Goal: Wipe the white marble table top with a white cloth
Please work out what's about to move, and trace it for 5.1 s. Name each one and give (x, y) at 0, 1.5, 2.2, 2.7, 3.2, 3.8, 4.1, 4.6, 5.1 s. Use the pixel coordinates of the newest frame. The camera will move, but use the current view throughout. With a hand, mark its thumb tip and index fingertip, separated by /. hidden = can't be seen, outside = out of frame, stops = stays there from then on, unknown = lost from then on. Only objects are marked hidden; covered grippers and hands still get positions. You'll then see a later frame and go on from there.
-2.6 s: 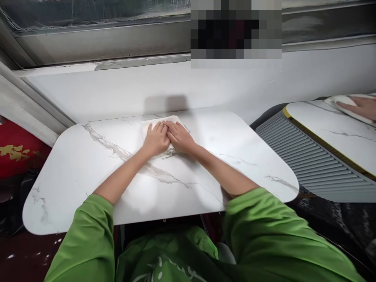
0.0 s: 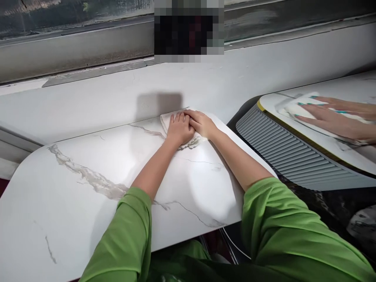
folded white cloth: (183, 128) (195, 122) (207, 196) (185, 153) (171, 129) (178, 190) (168, 192) (152, 139) (156, 175)
left hand: (191, 125)/(187, 116) (203, 118)/(201, 110) (226, 205)/(219, 177) (192, 151)/(195, 138) (179, 126)/(179, 117) (189, 197)/(187, 172) (180, 189)/(178, 167) (153, 131)/(153, 123) (163, 174)/(160, 155)
right hand: (189, 122)/(181, 114) (202, 115)/(194, 109) (220, 193)/(210, 172) (192, 145)/(185, 136) (179, 122)/(173, 118) (185, 190)/(180, 172) (177, 179)/(167, 171) (154, 128)/(147, 125) (161, 168)/(152, 155)

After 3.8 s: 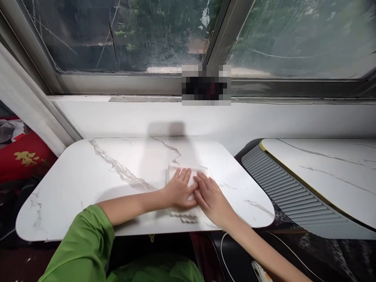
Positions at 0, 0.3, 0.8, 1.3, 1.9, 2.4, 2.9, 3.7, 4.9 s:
folded white cloth: (188, 191) (180, 191) (171, 149) (172, 176) (166, 179) (156, 148) (156, 184) (137, 146) (109, 152)
left hand: (197, 198)/(198, 179) (190, 190)/(191, 173) (174, 144)/(174, 138) (178, 176)/(178, 162) (169, 177)/(169, 163) (158, 144)/(160, 137) (161, 182)/(161, 168) (137, 142)/(141, 137) (109, 149)/(114, 143)
right hand: (195, 191)/(192, 177) (189, 181)/(182, 174) (175, 141)/(169, 138) (177, 170)/(171, 160) (169, 171)/(163, 165) (160, 140)/(155, 140) (160, 176)/(153, 169) (140, 140)/(136, 135) (111, 147)/(106, 142)

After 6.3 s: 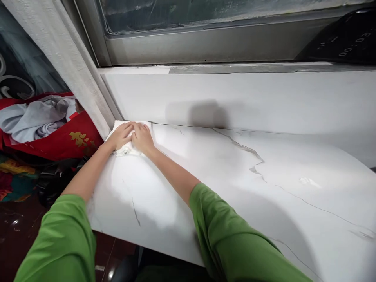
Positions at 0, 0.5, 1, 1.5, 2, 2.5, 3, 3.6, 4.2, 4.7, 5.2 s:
folded white cloth: (131, 137) (134, 148) (181, 211) (196, 134) (223, 166) (256, 201) (246, 143) outside (286, 154) (299, 167) outside
left hand: (135, 135)/(139, 127) (136, 148)/(140, 136) (187, 215)/(193, 190) (206, 131)/(207, 122) (242, 170)/(237, 148) (296, 223)/(282, 182) (274, 144)/(265, 131) outside (323, 164)/(314, 145) (337, 183)/(319, 156) outside
right hand: (135, 133)/(130, 125) (136, 144)/(133, 136) (191, 210)/(179, 191) (209, 126)/(198, 123) (239, 162)/(224, 149) (279, 202)/(262, 174) (267, 138)/(251, 129) outside (312, 153)/(296, 140) (317, 169)/(303, 150) outside

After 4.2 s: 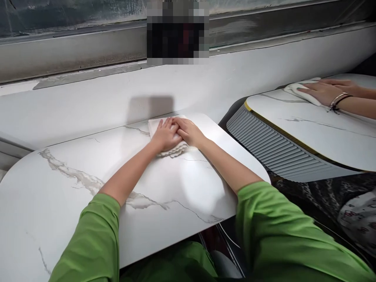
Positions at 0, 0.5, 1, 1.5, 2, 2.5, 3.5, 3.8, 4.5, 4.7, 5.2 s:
folded white cloth: (169, 136) (176, 142) (220, 165) (192, 124) (195, 143) (199, 187) (161, 168) (158, 175) (150, 149) (152, 172) (125, 203)
left hand: (184, 136)/(180, 124) (191, 146)/(183, 130) (249, 169)/(233, 145) (202, 125)/(195, 112) (208, 149)/(198, 127) (207, 187)/(197, 163) (169, 166)/(165, 150) (166, 174)/(164, 157) (151, 148)/(151, 135) (157, 171)/(154, 152) (128, 196)/(129, 175)
right hand: (178, 131)/(170, 125) (181, 141)/(173, 131) (233, 158)/(218, 148) (197, 119)/(188, 113) (199, 140)/(192, 127) (200, 170)/(190, 156) (169, 157)/(161, 147) (165, 164)/(157, 152) (151, 142)/(148, 132) (157, 164)/(150, 150) (130, 200)/(119, 178)

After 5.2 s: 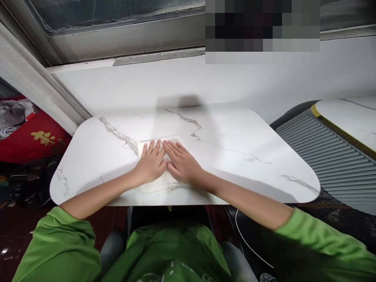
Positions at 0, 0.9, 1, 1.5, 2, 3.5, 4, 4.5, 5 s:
folded white cloth: (161, 164) (149, 139) (155, 152) (169, 143) (177, 123) (204, 129) (270, 176) (234, 116) (236, 133)
left hand: (164, 160)/(167, 145) (149, 131)/(152, 127) (156, 146)/(158, 138) (171, 136)/(174, 126) (179, 120)/(179, 111) (209, 125)/(209, 114) (290, 180)/(289, 158) (243, 112)/(242, 104) (244, 129)/(243, 118)
right hand: (167, 162)/(160, 143) (153, 137)/(149, 124) (161, 151)/(156, 136) (174, 137)/(171, 125) (182, 120)/(177, 111) (212, 122)/(202, 113) (289, 175)/(274, 152) (244, 109)/(235, 101) (245, 126)/(236, 114)

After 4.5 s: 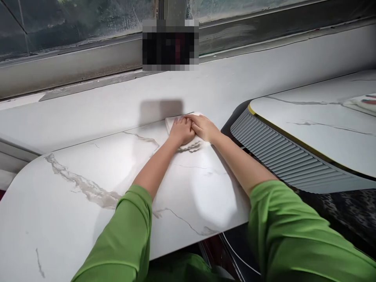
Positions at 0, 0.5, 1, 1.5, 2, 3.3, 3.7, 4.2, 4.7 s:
folded white cloth: (187, 132) (191, 150) (191, 198) (162, 138) (166, 199) (124, 220) (101, 200) (95, 156) (54, 241)
left hand: (193, 128)/(191, 119) (196, 146)/(193, 133) (200, 199)/(201, 174) (165, 133)/(168, 124) (172, 197)/(172, 171) (131, 218)/(136, 194) (101, 195)/(105, 176) (92, 154)/(98, 148) (51, 239)/(66, 214)
right hand: (193, 126)/(184, 118) (196, 143)/(187, 132) (200, 192)/(187, 168) (165, 130)/(159, 123) (168, 191)/(161, 170) (129, 216)/(119, 194) (101, 198)/(98, 177) (94, 156)/(93, 145) (46, 256)/(51, 217)

